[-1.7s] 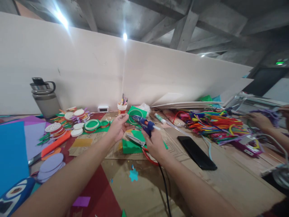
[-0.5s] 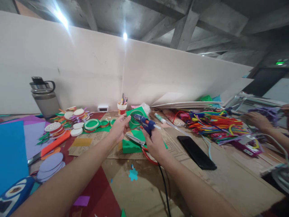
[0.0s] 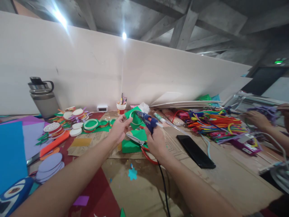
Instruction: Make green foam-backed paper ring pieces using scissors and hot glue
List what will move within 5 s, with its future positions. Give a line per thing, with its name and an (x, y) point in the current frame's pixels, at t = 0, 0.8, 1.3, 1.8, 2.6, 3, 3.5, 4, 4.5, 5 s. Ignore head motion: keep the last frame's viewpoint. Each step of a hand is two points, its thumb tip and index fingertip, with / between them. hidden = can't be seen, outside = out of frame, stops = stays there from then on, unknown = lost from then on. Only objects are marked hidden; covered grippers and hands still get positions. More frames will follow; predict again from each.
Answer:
blue hot glue gun: (149, 122) (159, 118) (161, 115) (157, 119) (148, 125) (148, 124) (146, 125) (148, 123) stops
paper ring on green foam square: (136, 118) (133, 121) (146, 125) (142, 125) stops
paper ring on green foam piece: (91, 124) (91, 124) (91, 124) (91, 124) (93, 126) (102, 118) (121, 121) (131, 121) stops
left hand: (133, 117)/(131, 115) (129, 119)/(127, 121) (144, 119)/(140, 121) (113, 112)/(113, 113) (93, 123)/(93, 122) (105, 113)/(104, 112) (120, 114)/(122, 114) (127, 113)/(130, 113) (128, 114)/(131, 110) (128, 113)/(132, 111)
right hand: (146, 126)/(144, 122) (155, 118)/(154, 121) (157, 117)/(155, 120) (151, 120)/(149, 123) (143, 127)/(144, 126) (143, 127)/(144, 126) (142, 128)/(141, 127) (143, 127)/(143, 124) stops

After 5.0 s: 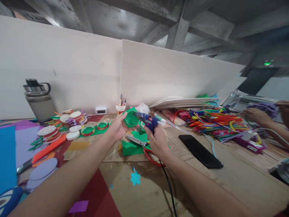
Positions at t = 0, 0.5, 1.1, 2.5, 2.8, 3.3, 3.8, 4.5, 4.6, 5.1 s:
paper ring on green foam piece: (132, 118) (133, 120) (135, 120) (135, 119) (136, 119) (136, 119) (137, 118) (137, 118) (137, 117) (139, 117)
left hand: (128, 112)/(132, 110) (128, 113)/(134, 112) (129, 114)/(133, 113) (130, 114)/(133, 112) (131, 114)/(134, 110) (133, 115)/(135, 113) (135, 116)/(134, 109) (131, 113)/(131, 115) (132, 114)/(131, 115) (135, 115)/(133, 114)

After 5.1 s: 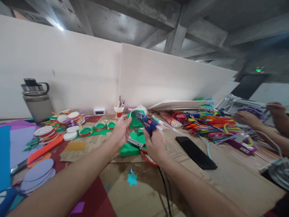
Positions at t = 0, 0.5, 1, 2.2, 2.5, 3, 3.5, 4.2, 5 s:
paper ring on green foam piece: (137, 118) (138, 115) (138, 114) (138, 116) (139, 116) (133, 116) (134, 118) (135, 117) (131, 115)
left hand: (133, 116)/(131, 116) (135, 120)/(132, 114) (135, 120)/(132, 114) (134, 118)/(133, 114) (135, 119)/(133, 115) (133, 119)/(129, 114) (133, 118)/(131, 116) (135, 117)/(135, 112) (130, 116)/(128, 110)

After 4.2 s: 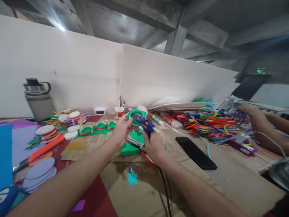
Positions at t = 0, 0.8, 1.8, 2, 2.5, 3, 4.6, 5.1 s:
blue hot glue gun: (146, 125) (149, 123) (165, 117) (161, 119) (156, 122) (151, 125) (167, 117) (168, 117)
paper ring on green foam piece: (136, 116) (132, 114) (152, 136) (151, 139) (149, 140) (149, 140) (149, 140) hidden
green foam strip with three rings: (101, 126) (101, 126) (101, 126) (101, 126) (101, 126) (102, 128) (139, 129) (142, 131)
left hand: (135, 117)/(135, 112) (131, 116)/(128, 110) (142, 130)/(137, 130) (141, 133)/(138, 131) (108, 115)/(107, 116) (103, 128)/(102, 123) (142, 127)/(137, 124) (146, 133)/(141, 125)
right hand: (143, 129)/(143, 125) (145, 127)/(145, 124) (160, 117)/(159, 117) (156, 119)/(156, 120) (150, 124)/(149, 127) (147, 127)/(146, 130) (158, 117)/(161, 118) (155, 118)/(163, 116)

